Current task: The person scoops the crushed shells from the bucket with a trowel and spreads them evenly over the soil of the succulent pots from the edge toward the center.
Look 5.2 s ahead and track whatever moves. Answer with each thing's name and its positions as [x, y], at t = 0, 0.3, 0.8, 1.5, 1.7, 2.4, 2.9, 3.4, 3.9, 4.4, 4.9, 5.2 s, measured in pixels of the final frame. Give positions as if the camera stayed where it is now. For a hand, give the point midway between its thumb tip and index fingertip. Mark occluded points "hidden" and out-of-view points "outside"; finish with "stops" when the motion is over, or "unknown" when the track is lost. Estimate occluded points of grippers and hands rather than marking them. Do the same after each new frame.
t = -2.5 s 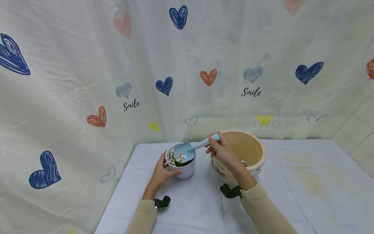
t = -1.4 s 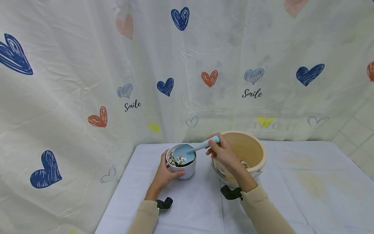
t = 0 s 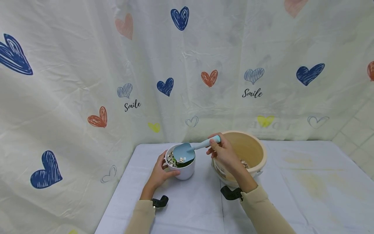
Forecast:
light blue trowel: [195, 148] [195, 148] [194, 148] [194, 149] [194, 149] [195, 149] [194, 149] [192, 150] [195, 143] [229, 133] [243, 148] [242, 149]
left hand: [179, 161] [179, 161] [181, 161] [180, 161] [180, 161] [179, 161] [179, 161] [179, 160] [177, 159] [178, 148] [219, 154] [220, 147]
right hand: [214, 140] [213, 140] [213, 141] [213, 141] [213, 141] [214, 140] [213, 140] [211, 141] [219, 135] [256, 126] [258, 134] [253, 139]

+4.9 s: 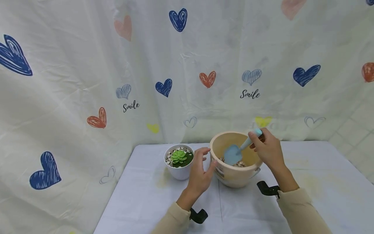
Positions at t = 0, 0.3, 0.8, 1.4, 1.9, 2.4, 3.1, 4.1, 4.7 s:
light blue trowel: [241, 148] [240, 149] [239, 150] [239, 149] [237, 153] stops
right hand: [256, 135] [250, 139] [247, 140] [247, 141] [247, 143] [247, 144] [247, 145] [249, 142] [252, 139]

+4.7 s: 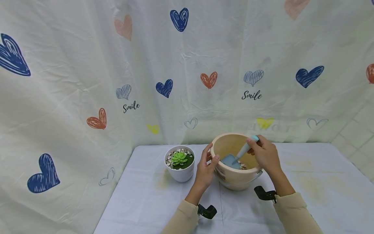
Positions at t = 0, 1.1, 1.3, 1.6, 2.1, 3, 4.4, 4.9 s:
light blue trowel: [238, 157] [241, 153] [241, 151] [242, 149] [243, 148] [248, 146] [212, 144] [204, 146]
left hand: [220, 150] [220, 150] [220, 150] [220, 150] [220, 150] [220, 150] [175, 165] [181, 163]
right hand: [254, 141] [259, 137] [260, 137] [263, 137] [264, 135] [276, 136] [236, 133] [226, 135]

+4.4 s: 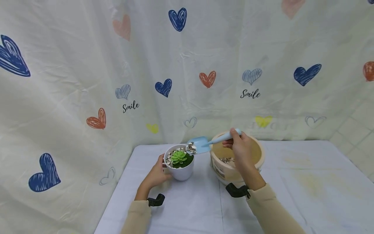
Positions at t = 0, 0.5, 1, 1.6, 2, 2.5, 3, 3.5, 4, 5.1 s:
light blue trowel: [211, 142] [203, 144] [200, 147] [198, 150] stops
left hand: [175, 164] [181, 162] stops
right hand: [235, 131] [225, 134] [221, 137] [218, 138] stops

